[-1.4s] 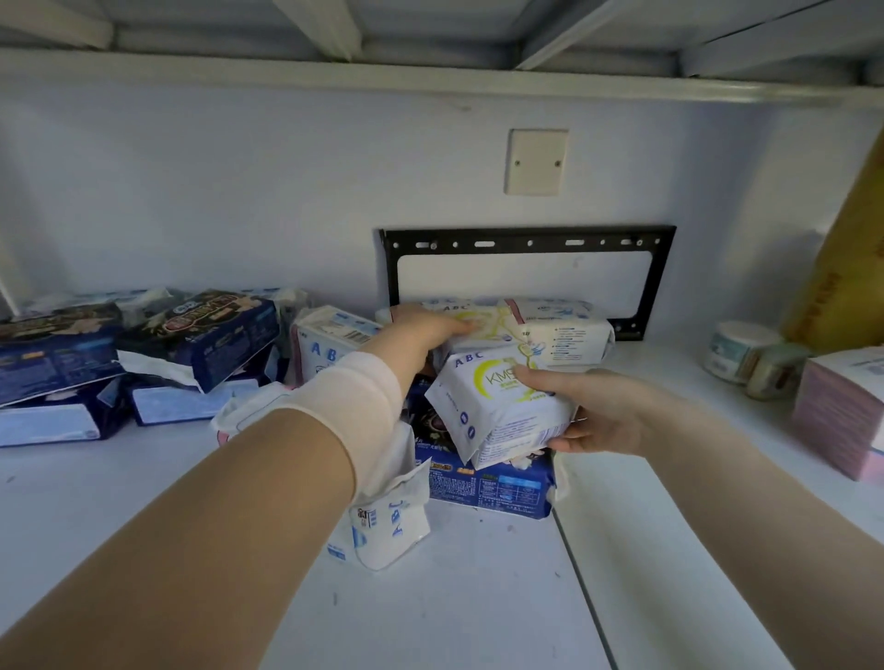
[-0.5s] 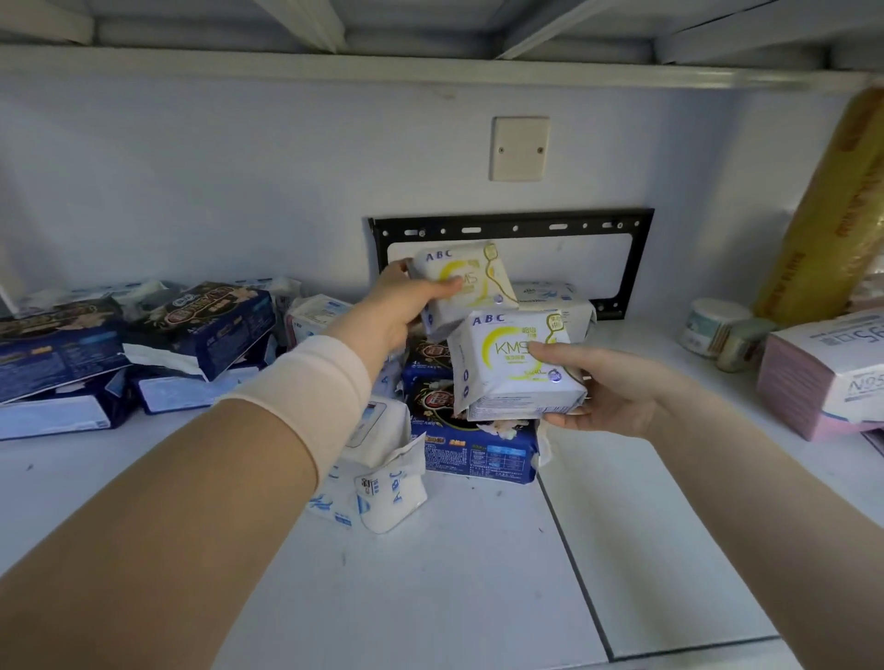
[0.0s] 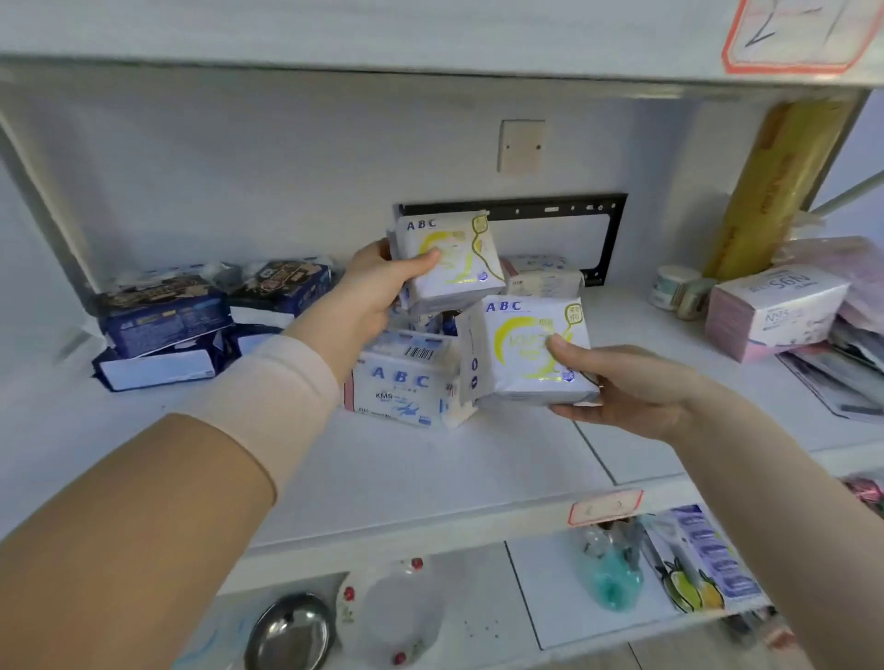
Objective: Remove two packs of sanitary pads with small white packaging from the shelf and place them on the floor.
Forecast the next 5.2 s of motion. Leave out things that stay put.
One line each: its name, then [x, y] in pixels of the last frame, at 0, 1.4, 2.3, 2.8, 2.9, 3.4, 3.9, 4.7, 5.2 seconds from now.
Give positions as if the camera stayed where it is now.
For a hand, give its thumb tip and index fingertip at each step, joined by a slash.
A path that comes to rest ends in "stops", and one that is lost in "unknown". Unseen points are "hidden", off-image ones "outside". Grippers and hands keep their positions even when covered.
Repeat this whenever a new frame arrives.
small white ABC pad pack: [528, 351] hidden outside outside outside outside outside outside outside
small white ABC pad pack: [449, 257] outside outside outside outside outside outside outside outside
left hand: [441, 257]/[424, 249] outside outside outside outside outside outside outside outside

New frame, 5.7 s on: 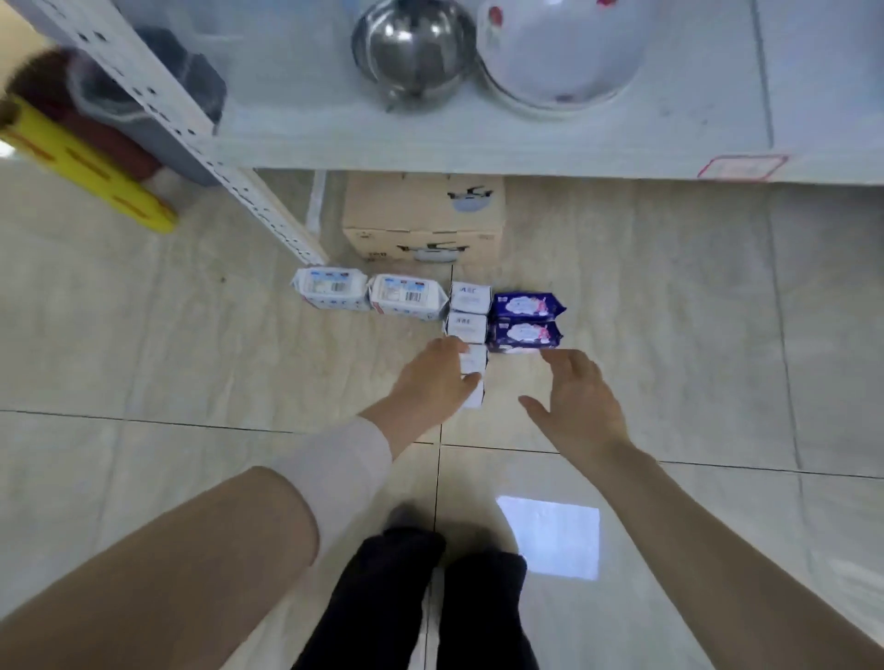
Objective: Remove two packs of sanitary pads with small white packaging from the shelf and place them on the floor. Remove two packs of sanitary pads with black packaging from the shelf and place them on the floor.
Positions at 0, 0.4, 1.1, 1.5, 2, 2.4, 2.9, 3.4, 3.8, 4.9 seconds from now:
left hand: [476, 367]/[462, 342] [776, 77]/[681, 19] unknown
right hand: [521, 386]/[541, 339] outside unknown

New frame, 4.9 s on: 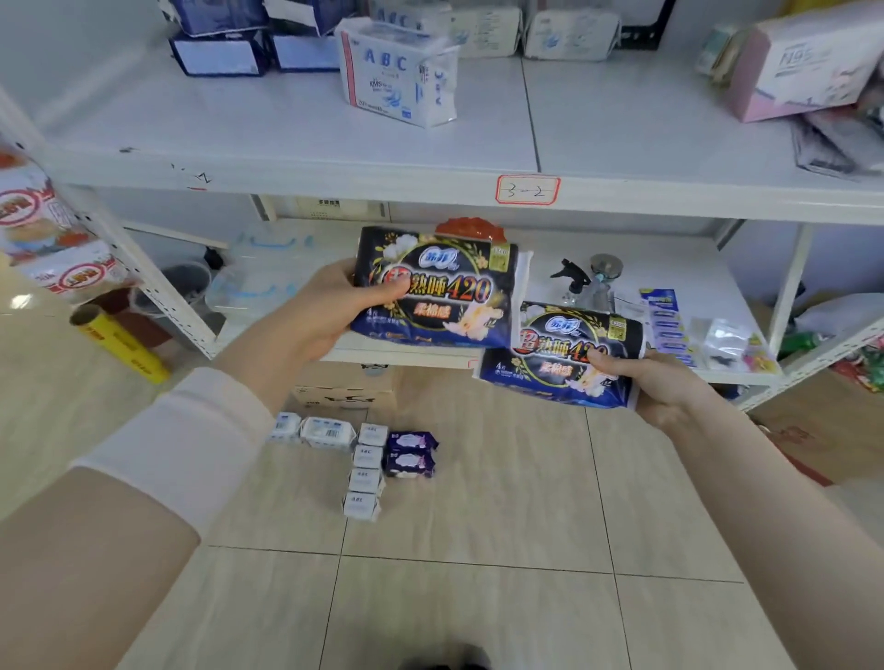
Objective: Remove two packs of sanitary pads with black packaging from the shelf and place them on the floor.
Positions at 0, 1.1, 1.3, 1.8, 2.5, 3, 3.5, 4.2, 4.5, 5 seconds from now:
black and blue 420 pad pack: [564, 355] [512, 391] [499, 420] [474, 446] [467, 448] [465, 450] [460, 444] [457, 444] [457, 445] [455, 437]
black and blue 420 pad pack: [438, 289] [494, 452] [485, 474] [467, 483] [466, 476] [467, 477] [465, 470] [461, 467] [461, 466] [457, 458]
left hand: [411, 286]/[405, 274] [481, 457]/[472, 442] [475, 476]/[466, 463] [459, 490]/[448, 475] [458, 487]/[441, 463] [459, 491]/[466, 479] [453, 475]/[461, 470] [451, 474]/[457, 468] [454, 473]/[457, 461] [453, 425]/[442, 406]
right hand: [583, 359]/[585, 347] [514, 385]/[521, 383] [508, 421]/[506, 409] [481, 450]/[480, 438] [480, 460]/[481, 440] [480, 457]/[474, 442] [474, 450]/[469, 438] [469, 449]/[465, 441] [472, 444]/[469, 433] [484, 421]/[480, 401]

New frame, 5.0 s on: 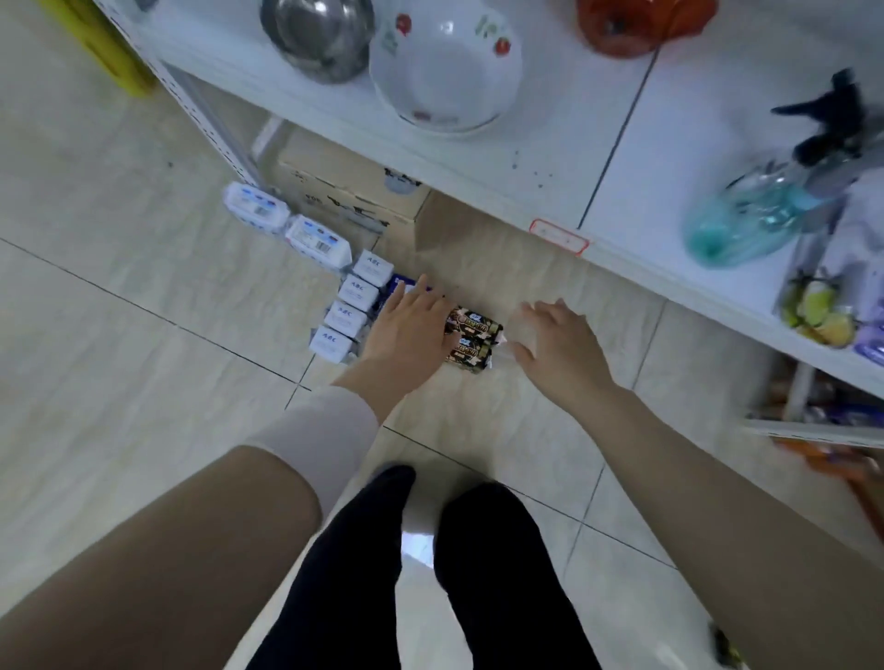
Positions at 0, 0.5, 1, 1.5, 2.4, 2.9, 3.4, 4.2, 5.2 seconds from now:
left hand: [460, 321]/[455, 282] outside unknown
right hand: [514, 336]/[524, 298] [571, 98]/outside unknown

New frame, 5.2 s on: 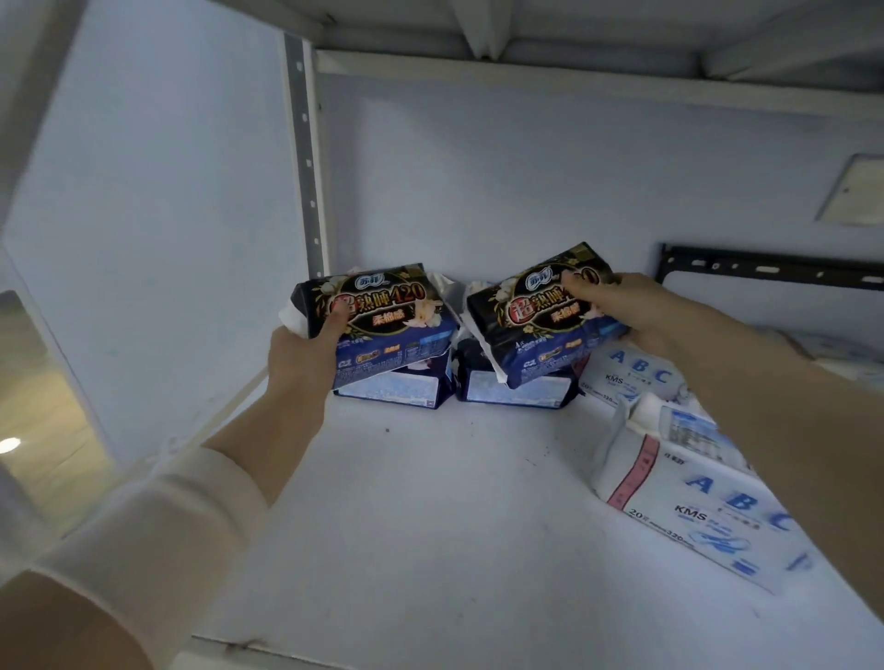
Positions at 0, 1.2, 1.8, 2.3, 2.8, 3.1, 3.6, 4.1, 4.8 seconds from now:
black and blue 420 pad pack: [377, 322] outside hidden outside outside outside outside outside outside
black and blue 420 pad pack: [544, 312] hidden hidden hidden outside outside outside outside outside
left hand: [339, 295]/[327, 313] outside unknown

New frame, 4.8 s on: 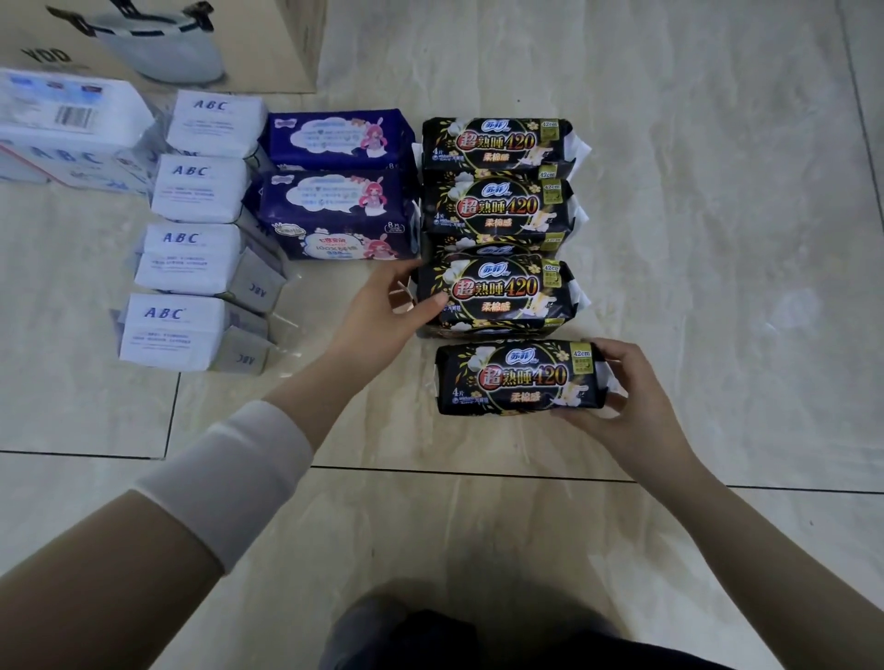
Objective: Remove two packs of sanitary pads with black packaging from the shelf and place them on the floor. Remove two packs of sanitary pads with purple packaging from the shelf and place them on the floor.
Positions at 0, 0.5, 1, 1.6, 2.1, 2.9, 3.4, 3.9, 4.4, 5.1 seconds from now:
black and blue 420 pad pack: [497, 292] [497, 280] [498, 277] [502, 281] [506, 229] [506, 229] [506, 229] hidden hidden hidden
black and blue 420 pad pack: [521, 377] [515, 355] [510, 354] [506, 356] [545, 343] [545, 343] hidden hidden hidden hidden
left hand: [444, 291]/[425, 261] [441, 278]/[421, 259] [456, 278]/[429, 254] [454, 283]/[422, 250] [445, 95]/[350, 54] unknown
right hand: [549, 411]/[581, 345] [544, 389]/[582, 334] [538, 398]/[573, 326] [534, 392]/[567, 325] [847, 249]/[871, 152] unknown

